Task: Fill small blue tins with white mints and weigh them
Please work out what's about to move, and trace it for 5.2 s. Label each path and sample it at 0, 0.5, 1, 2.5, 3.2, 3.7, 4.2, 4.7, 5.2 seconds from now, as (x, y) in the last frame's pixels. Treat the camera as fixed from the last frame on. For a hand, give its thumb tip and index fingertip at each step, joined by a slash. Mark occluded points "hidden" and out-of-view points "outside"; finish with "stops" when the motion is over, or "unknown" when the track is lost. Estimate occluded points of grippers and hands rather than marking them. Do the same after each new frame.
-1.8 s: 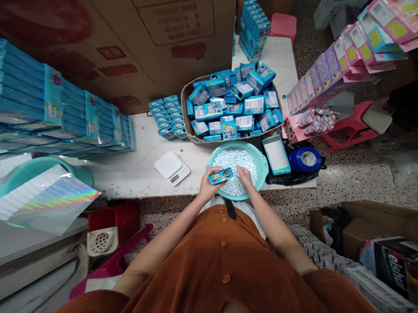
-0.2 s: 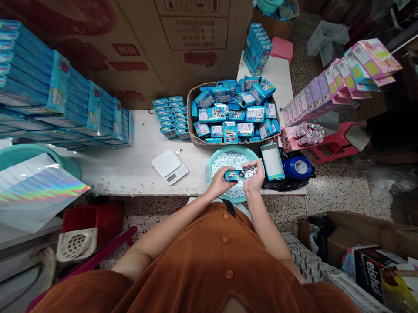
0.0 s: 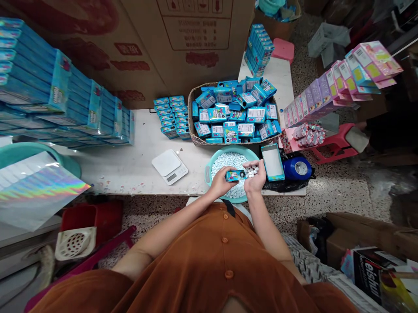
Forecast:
small blue mint tin: (236, 176) (237, 175) (238, 176) (166, 144) (167, 135) stops
small blue mint tin: hidden hidden hidden hidden (216, 131) (216, 131) (224, 130) (213, 160) (222, 169)
left hand: (237, 182)/(237, 171) (239, 182)/(238, 171) (240, 183)/(239, 172) (173, 146)/(164, 141) (170, 137)/(157, 128) (222, 135)/(234, 134) (225, 136)/(237, 132) (221, 158)/(216, 150) (222, 174)/(224, 164)
right hand: (263, 160)/(252, 165) (261, 160)/(251, 166) (261, 162)/(249, 166) (240, 176)/(238, 176) (238, 175)/(238, 176) (229, 158)/(234, 156) (224, 166)/(223, 167) (232, 164)/(230, 168) (252, 157)/(249, 162)

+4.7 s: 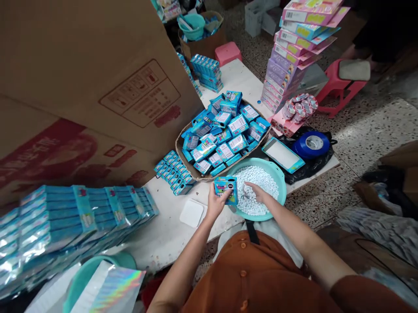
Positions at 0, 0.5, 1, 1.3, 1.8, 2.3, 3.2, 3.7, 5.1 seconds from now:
small blue mint tin: (226, 190) (240, 193) (245, 192) (245, 191) (248, 191) (249, 187) (254, 187) (256, 188) hidden
left hand: (230, 190)/(222, 184) (241, 203)/(237, 192) (247, 202)/(243, 190) (248, 201)/(243, 189) (251, 199)/(245, 188) (251, 198)/(245, 186) (257, 199)/(252, 186) (260, 198)/(253, 187) unknown
right hand: (245, 183)/(246, 187) (256, 170)/(258, 177) (262, 165)/(261, 176) (258, 165)/(257, 174) (261, 166)/(258, 176) (261, 168)/(257, 177) (273, 164)/(264, 178) (270, 165)/(263, 177) (252, 190)/(249, 182)

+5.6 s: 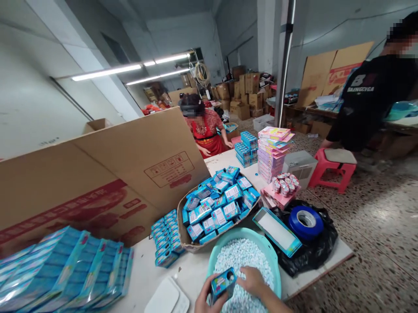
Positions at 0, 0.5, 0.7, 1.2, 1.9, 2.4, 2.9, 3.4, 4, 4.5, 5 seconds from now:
small blue mint tin: (223, 283) (221, 282) (222, 283) (228, 279) (230, 275) (231, 278) (234, 274) (241, 281) (246, 273) (246, 279) (211, 284)
left hand: (227, 290)/(220, 277) (222, 289)/(217, 275) (222, 291)/(217, 276) (228, 287)/(225, 272) (232, 283)/(228, 268) (232, 286)/(227, 271) (235, 287)/(230, 271) (239, 287)/(235, 270) (245, 289)/(240, 273) (241, 289)/(238, 272) (209, 295)/(205, 277)
right hand: (238, 279)/(239, 277) (241, 254)/(243, 264) (242, 245)/(243, 254) (240, 234)/(239, 248) (238, 235)/(236, 246) (240, 235)/(239, 248) (242, 237)/(242, 252) (243, 242)/(243, 255) (251, 241)/(249, 255) (259, 252)/(256, 256) (250, 265)/(250, 270)

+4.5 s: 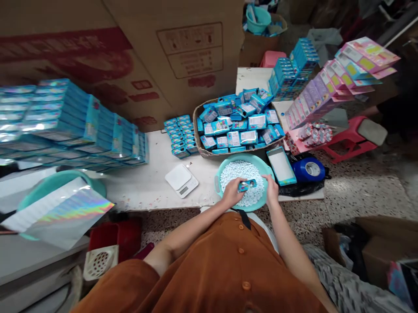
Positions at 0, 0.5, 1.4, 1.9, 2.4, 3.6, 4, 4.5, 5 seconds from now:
small blue mint tin: (247, 185) (220, 179) (190, 151) stops
small blue mint tin: (221, 151) (221, 151) (221, 151) (221, 151) (221, 149) (220, 154) (224, 172) (234, 178) (239, 181)
left hand: (244, 189)/(245, 180) (220, 184)/(218, 174) (190, 154)/(188, 146) (210, 148)/(210, 145) (225, 151)/(222, 148) (215, 158)/(210, 150) (222, 181)/(221, 170) (226, 184)/(232, 173) (231, 186)/(242, 176)
right hand: (269, 175)/(262, 176) (256, 180)/(251, 181) (247, 192)/(245, 194) (245, 175)/(247, 172) (236, 174)/(240, 171) (243, 173)/(240, 177) (250, 173)/(248, 177) (262, 165)/(259, 169) (263, 163)/(257, 171)

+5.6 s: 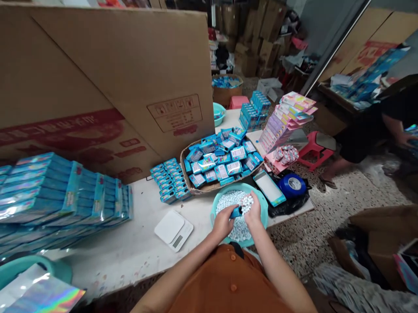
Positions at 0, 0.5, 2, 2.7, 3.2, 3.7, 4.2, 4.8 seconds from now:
left hand: (233, 219)/(239, 207) (235, 217)/(241, 204) (239, 217)/(243, 205) (239, 218)/(241, 203) (240, 215)/(240, 204) (241, 219)/(239, 210) (244, 221)/(240, 215) (241, 218)/(236, 209)
right hand: (251, 192)/(250, 198) (252, 190)/(250, 196) (257, 194)/(250, 199) (257, 191)/(249, 198) (256, 192)/(248, 199) (249, 202)/(240, 204) (242, 211)/(239, 211) (259, 206)/(255, 207)

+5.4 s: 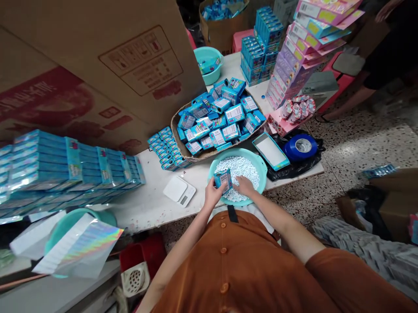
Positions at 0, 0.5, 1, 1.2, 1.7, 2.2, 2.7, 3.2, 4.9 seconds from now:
left hand: (226, 182)/(222, 180) (219, 188)/(216, 179) (228, 186)/(228, 175) (229, 187)/(231, 174) (232, 183)/(231, 172) (231, 182)/(231, 170) (233, 180)/(230, 169) (233, 180)/(230, 169) (227, 184)/(223, 177)
right hand: (232, 185)/(235, 180) (236, 175)/(238, 180) (239, 156)/(237, 164) (238, 156)/(237, 165) (236, 156)/(235, 164) (233, 156)/(229, 164) (233, 157)/(228, 166) (233, 158)/(225, 170) unknown

